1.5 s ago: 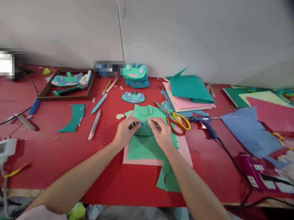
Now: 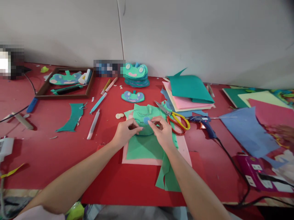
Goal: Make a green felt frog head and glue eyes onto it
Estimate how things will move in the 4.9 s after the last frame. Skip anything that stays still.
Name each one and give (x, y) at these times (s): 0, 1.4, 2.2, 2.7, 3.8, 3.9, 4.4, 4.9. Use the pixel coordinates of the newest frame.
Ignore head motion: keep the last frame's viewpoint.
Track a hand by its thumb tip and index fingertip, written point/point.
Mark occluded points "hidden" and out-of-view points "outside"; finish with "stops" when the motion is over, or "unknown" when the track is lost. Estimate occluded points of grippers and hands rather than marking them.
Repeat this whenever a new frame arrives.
left hand: (143, 128)/(138, 130) (138, 121)/(138, 131) (139, 122)/(139, 125) (140, 123)/(141, 124) (139, 122)/(139, 124) (138, 121)/(138, 123) (137, 120)/(137, 122) (137, 120)/(136, 122)
right hand: (150, 122)/(151, 123) (148, 125)/(148, 125) (151, 123)/(147, 117) (148, 123)/(147, 125) (148, 124)/(146, 124) (148, 123)/(147, 123) (152, 121)/(151, 120) (151, 121)/(150, 121)

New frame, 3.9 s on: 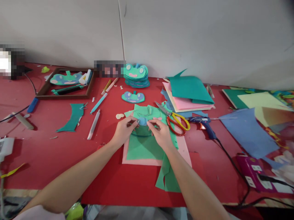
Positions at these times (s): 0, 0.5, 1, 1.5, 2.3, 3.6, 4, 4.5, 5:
left hand: (138, 121)/(138, 124) (138, 121)/(137, 122) (137, 121)/(136, 122) (140, 124)/(140, 124) stops

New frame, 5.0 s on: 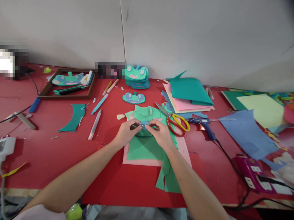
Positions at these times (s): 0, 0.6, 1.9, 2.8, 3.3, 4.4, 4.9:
blue felt circle: (143, 124) (143, 123) (142, 121) (140, 120) (128, 117) (129, 118) (133, 120)
blue felt circle: (145, 123) (145, 123) (154, 120) (161, 119) (169, 119) (170, 122) (170, 122)
left hand: (142, 126)/(142, 126) (142, 125)/(141, 126) (140, 122)/(138, 123) (138, 120)/(138, 122) (132, 121)/(129, 123) (132, 123)/(131, 123) (136, 121)/(134, 125)
right hand: (147, 126)/(148, 126) (146, 126)/(148, 126) (156, 119)/(157, 119) (162, 118)/(160, 120) (167, 122)/(165, 121) (166, 126)/(169, 125) (166, 126)/(168, 124)

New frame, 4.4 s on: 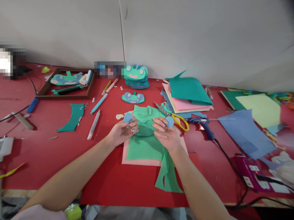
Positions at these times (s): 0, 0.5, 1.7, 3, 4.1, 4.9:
blue felt circle: (128, 118) (133, 120) (143, 130) (138, 124) stops
blue felt circle: (170, 122) (169, 122) (145, 132) (148, 126) (155, 121) (152, 124)
left hand: (131, 123)/(130, 122) (135, 121)/(133, 124) (142, 128)/(144, 131) (136, 120)/(135, 125) (124, 115)/(132, 126) (133, 119)/(134, 117)
right hand: (165, 126)/(168, 124) (165, 126)/(167, 124) (147, 128)/(147, 133) (150, 124)/(151, 128) (159, 119)/(158, 123) (151, 124)/(156, 127)

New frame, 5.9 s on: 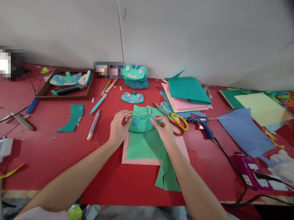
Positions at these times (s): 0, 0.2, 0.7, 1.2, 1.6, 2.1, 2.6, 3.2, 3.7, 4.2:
green felt frog head: (142, 125) (142, 123) (145, 117) (142, 120) stops
blue felt circle: (136, 121) (135, 120) (143, 114) (138, 119) stops
left hand: (131, 118)/(131, 118) (130, 117)/(128, 117) (143, 128)/(145, 127) (142, 124)/(142, 125) stops
right hand: (153, 120)/(155, 122) (151, 122)/(153, 123) (159, 117)/(160, 120) (155, 119)/(157, 121) (154, 119)/(158, 121) (155, 119)/(161, 114) (150, 122)/(153, 119) (152, 121)/(156, 125) (156, 119)/(159, 127) (155, 120)/(152, 123)

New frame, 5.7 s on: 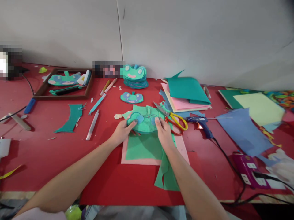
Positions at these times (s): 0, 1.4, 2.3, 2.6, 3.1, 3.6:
blue felt circle: (139, 119) (137, 120) (137, 124) (137, 122) (137, 118) (137, 119)
left hand: (138, 120)/(138, 126) (135, 121)/(135, 116) (133, 122)/(135, 125) (134, 121)/(134, 121) stops

